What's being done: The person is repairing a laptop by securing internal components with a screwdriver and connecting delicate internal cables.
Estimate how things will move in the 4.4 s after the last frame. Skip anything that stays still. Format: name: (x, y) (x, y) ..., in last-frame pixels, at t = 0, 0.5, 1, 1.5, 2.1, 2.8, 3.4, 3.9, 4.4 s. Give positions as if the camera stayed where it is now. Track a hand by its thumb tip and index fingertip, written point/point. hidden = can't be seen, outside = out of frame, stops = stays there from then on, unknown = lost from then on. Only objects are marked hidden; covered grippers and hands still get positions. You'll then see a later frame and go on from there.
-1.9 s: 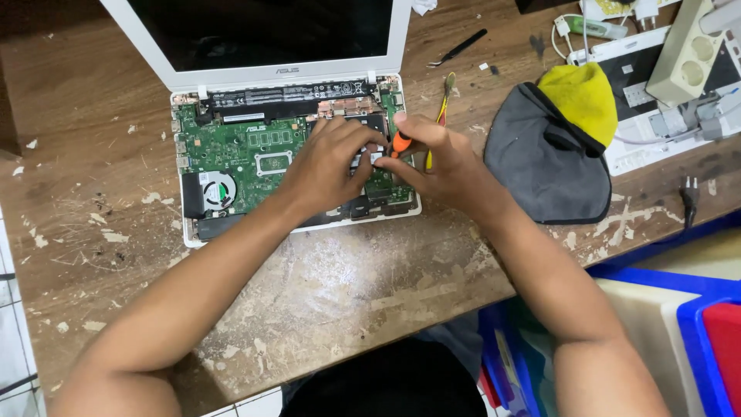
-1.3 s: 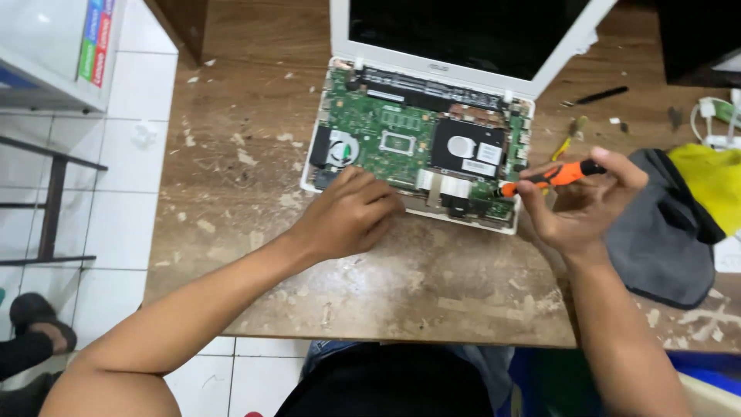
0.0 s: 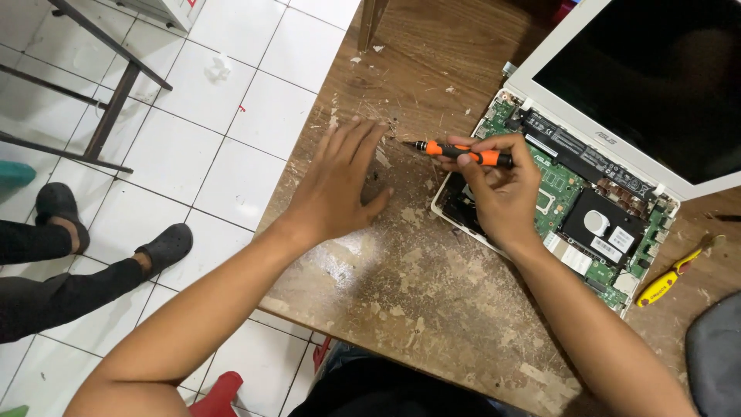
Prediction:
orange and black screwdriver: (461, 153) (452, 134) (478, 139) (552, 218) (673, 304) outside outside (702, 277) (673, 269)
left hand: (390, 196)/(383, 130) (398, 192)/(394, 130) (398, 192)/(397, 138) (473, 225)/(479, 196) (601, 273)/(608, 271) (658, 279)/(670, 280) (652, 285)/(671, 239) unknown
right hand: (464, 155)/(478, 148) (456, 138)/(465, 134) (484, 145)/(495, 141) (566, 224)/(578, 223) (685, 316)/(696, 316) outside outside (699, 274)/(739, 235) (670, 268)/(694, 231)

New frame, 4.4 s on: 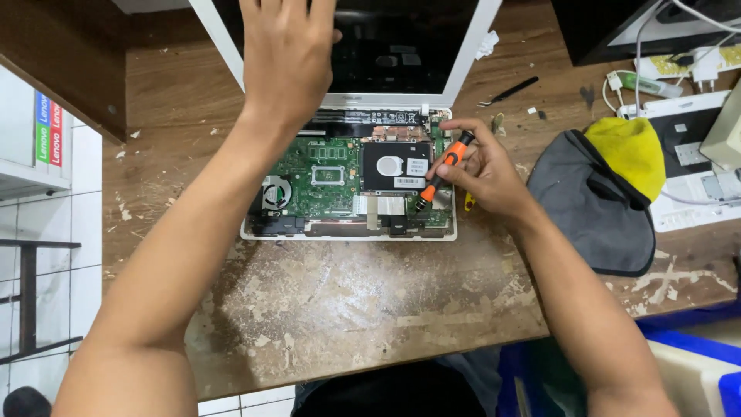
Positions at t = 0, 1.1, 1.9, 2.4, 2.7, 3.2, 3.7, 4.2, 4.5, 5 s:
orange and black screwdriver: (445, 169) (451, 197) (471, 190) (487, 189) (493, 187) (482, 191) (472, 185) (472, 182) (474, 180) (465, 181)
right hand: (439, 170)/(440, 130) (449, 211)/(463, 194) (472, 202)/(467, 169) (481, 201)/(496, 184) (486, 199)/(500, 176) (478, 202)/(475, 160) (470, 195)/(469, 148) (471, 185)/(477, 148) (471, 184)/(471, 127) (465, 186)/(471, 112)

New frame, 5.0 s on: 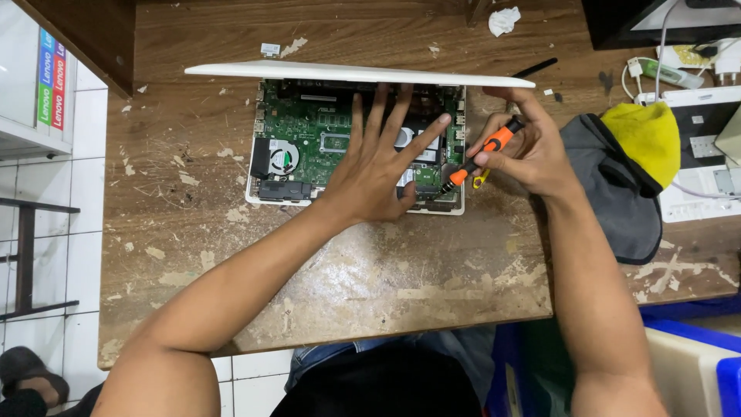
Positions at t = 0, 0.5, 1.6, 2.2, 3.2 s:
orange and black screwdriver: (479, 156) (480, 160) (454, 173) stops
left hand: (406, 181)/(449, 120) (391, 166)/(410, 138) (381, 164)/(402, 128) (211, 6)/(239, 1) unknown
right hand: (479, 162)/(492, 85) (477, 160)/(475, 111) (450, 170)/(444, 114) (446, 174)/(439, 126) (445, 174)/(441, 118)

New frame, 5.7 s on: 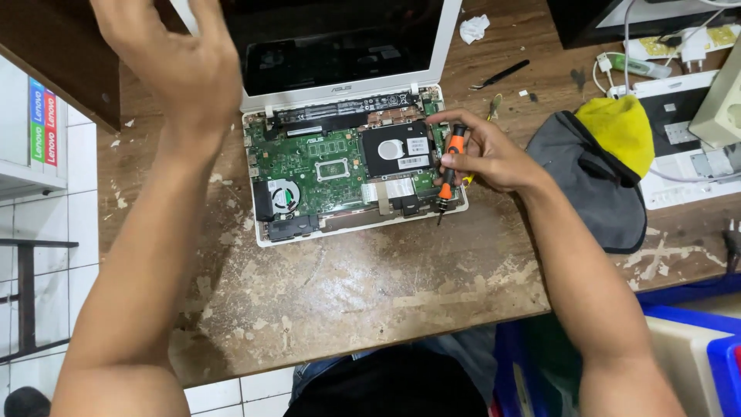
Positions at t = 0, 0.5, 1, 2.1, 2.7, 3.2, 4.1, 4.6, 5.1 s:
orange and black screwdriver: (450, 167) (454, 156) (454, 149) (485, 117) (492, 104) (496, 101) (479, 106) (476, 106) (469, 111)
right hand: (442, 163)/(430, 122) (448, 149)/(438, 108) (449, 142)/(443, 99) (480, 115)/(500, 73) (483, 110)/(540, 55) (486, 111)/(529, 69) (470, 119)/(500, 80) (466, 122)/(495, 79) (465, 131)/(479, 88)

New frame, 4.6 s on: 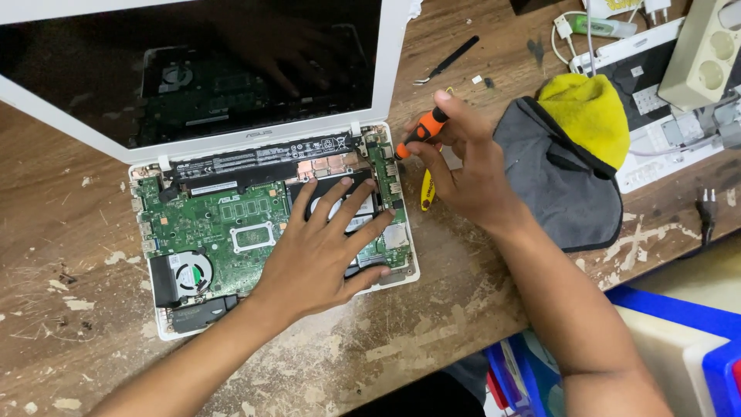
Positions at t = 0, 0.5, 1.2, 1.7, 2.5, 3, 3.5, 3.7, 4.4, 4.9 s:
left hand: (392, 271)/(391, 213) (391, 269)/(391, 214) (374, 246)/(341, 134) (369, 245)/(346, 132) (369, 232)/(348, 138) stops
right hand: (413, 148)/(439, 103) (413, 158)/(420, 118) (398, 154)/(424, 112) (397, 159)/(417, 117) (404, 159)/(416, 114) (408, 158)/(419, 117) (406, 161)/(420, 117) (406, 158)/(421, 114) (405, 160)/(422, 113) (396, 156)/(423, 109)

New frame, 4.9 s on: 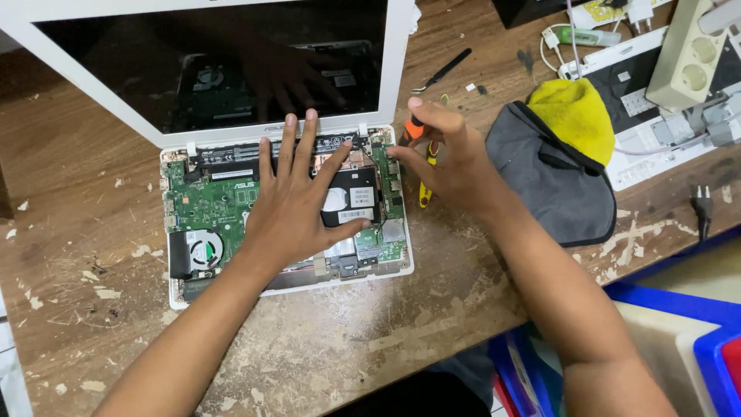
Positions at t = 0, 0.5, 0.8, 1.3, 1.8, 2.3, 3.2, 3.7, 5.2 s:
orange and black screwdriver: (411, 131) (411, 128) (408, 129) (409, 129) (413, 130) (412, 128) (380, 139) (357, 146) (418, 126)
left hand: (370, 224)/(351, 141) (369, 224)/(361, 151) (369, 225)/(362, 152) (368, 225)/(360, 159) (370, 225)/(362, 157) (370, 222)/(346, 154) (369, 225)/(346, 160) (367, 224)/(345, 153) (368, 225)/(347, 160)
right hand: (394, 155)/(413, 109) (387, 156)/(412, 105) (400, 154)/(409, 107) (398, 156)/(408, 110) (398, 152)/(414, 108) (392, 149)/(418, 108) (373, 159)/(393, 117) (359, 165)/(359, 128) (399, 145)/(431, 100)

